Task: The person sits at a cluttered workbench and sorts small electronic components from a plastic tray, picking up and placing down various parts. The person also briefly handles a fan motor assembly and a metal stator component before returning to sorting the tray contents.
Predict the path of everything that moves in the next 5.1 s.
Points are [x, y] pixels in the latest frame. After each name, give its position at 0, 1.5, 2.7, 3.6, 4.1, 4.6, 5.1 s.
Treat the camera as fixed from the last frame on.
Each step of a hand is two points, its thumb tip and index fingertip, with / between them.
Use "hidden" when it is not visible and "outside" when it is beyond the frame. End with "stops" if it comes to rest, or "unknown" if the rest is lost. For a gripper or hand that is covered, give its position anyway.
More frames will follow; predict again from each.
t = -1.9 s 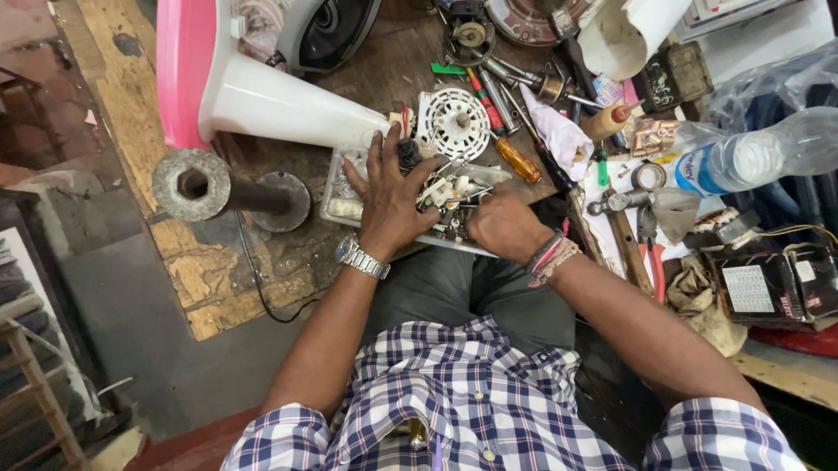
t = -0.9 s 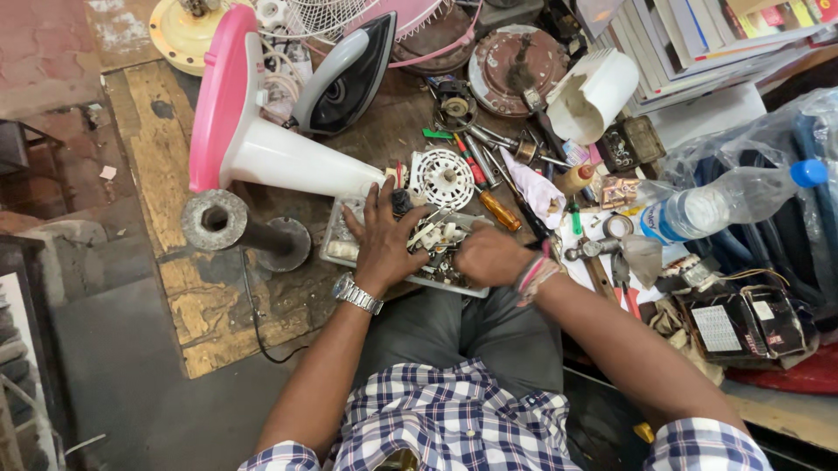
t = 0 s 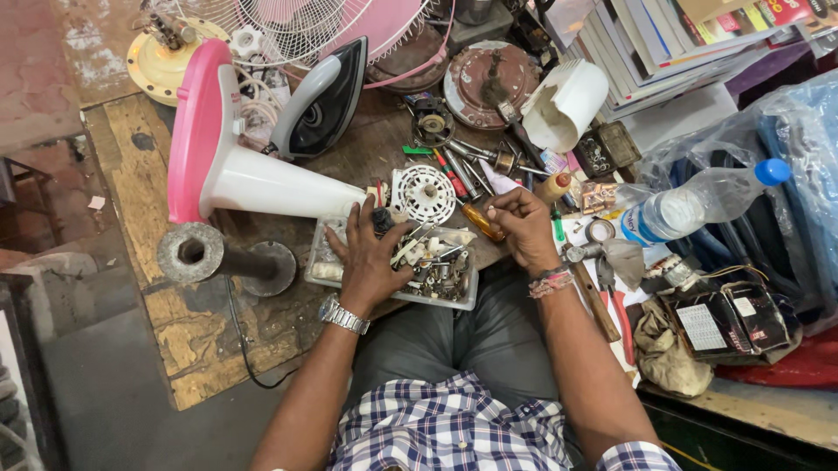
right hand: [493, 212]/[498, 204] [449, 198]/[448, 195] [452, 198]/[451, 194] [446, 198]/[449, 194] [458, 198]/[457, 190] [450, 199]/[456, 198] [447, 200]/[451, 197]

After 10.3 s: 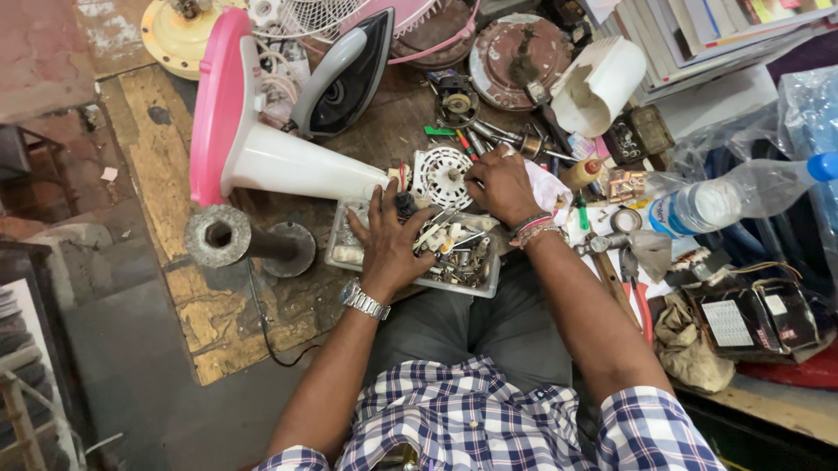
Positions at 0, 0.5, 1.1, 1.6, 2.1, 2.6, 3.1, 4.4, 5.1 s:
right hand: [468, 185]/[470, 181] [467, 186]/[468, 180] [466, 185]/[470, 180] [465, 187]/[469, 180] [473, 181]/[476, 173] [474, 188]/[475, 183] [472, 188]/[474, 184] [467, 212]/[462, 188] [455, 243]/[457, 235]

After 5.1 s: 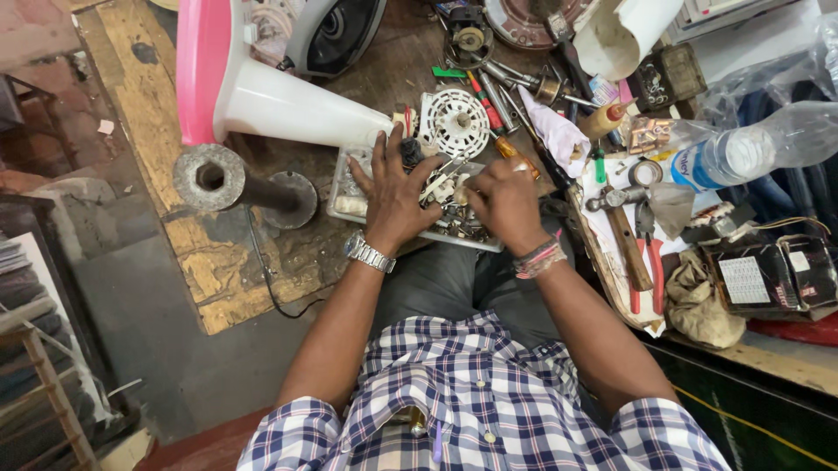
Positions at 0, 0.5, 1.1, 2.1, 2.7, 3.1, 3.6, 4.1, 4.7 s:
right hand: [466, 194]/[468, 185] [569, 171]/[576, 166] [635, 159]/[632, 152] [479, 207]/[479, 202] [494, 219]/[491, 209] [499, 224]/[499, 225] [489, 218]/[486, 214] [493, 208]/[492, 200] [495, 220]/[490, 215]

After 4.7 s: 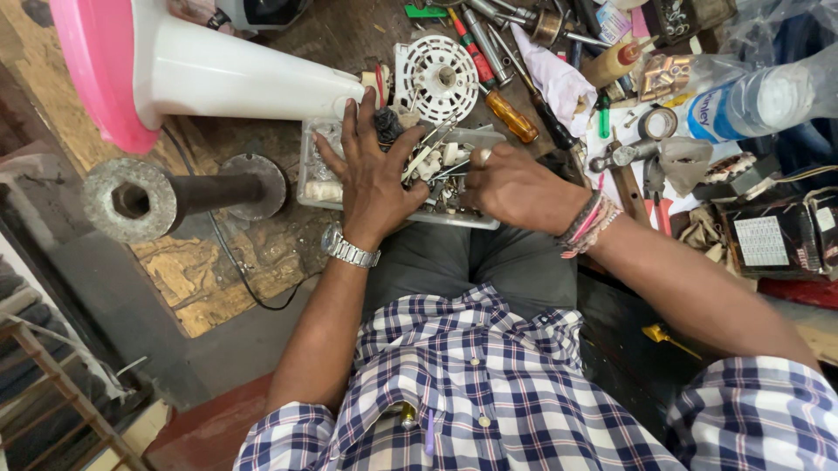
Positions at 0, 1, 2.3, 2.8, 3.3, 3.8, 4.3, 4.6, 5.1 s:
right hand: [486, 201]/[481, 194] [477, 196]/[483, 187] [480, 196]/[475, 186] [480, 209]/[479, 204] [481, 208]/[480, 206] [463, 207]/[460, 198] [461, 206]/[460, 199] [475, 204]/[470, 199] [474, 204]/[470, 197]

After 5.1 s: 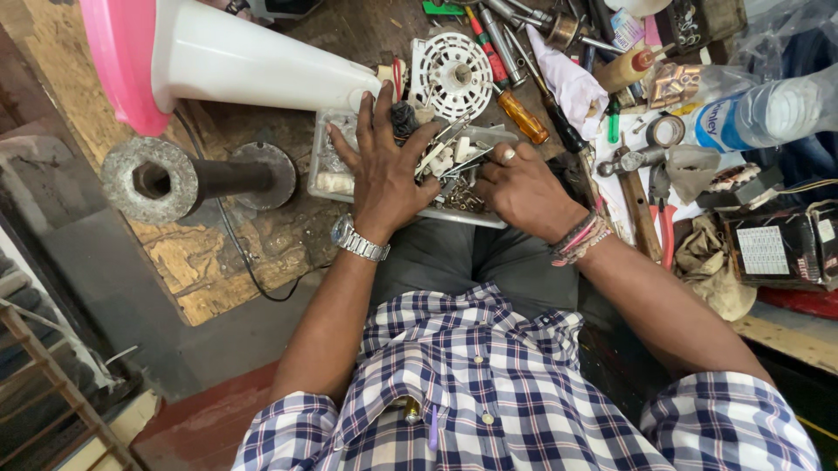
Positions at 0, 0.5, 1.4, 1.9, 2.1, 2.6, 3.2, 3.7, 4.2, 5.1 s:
right hand: [487, 198]/[483, 192] [479, 199]/[477, 193] [486, 200]/[481, 195] [487, 203]/[479, 197] [480, 203]/[472, 197] [477, 206]/[467, 197] [491, 195]/[485, 187] [475, 206]/[466, 194] [481, 205]/[474, 197] [476, 207]/[470, 202]

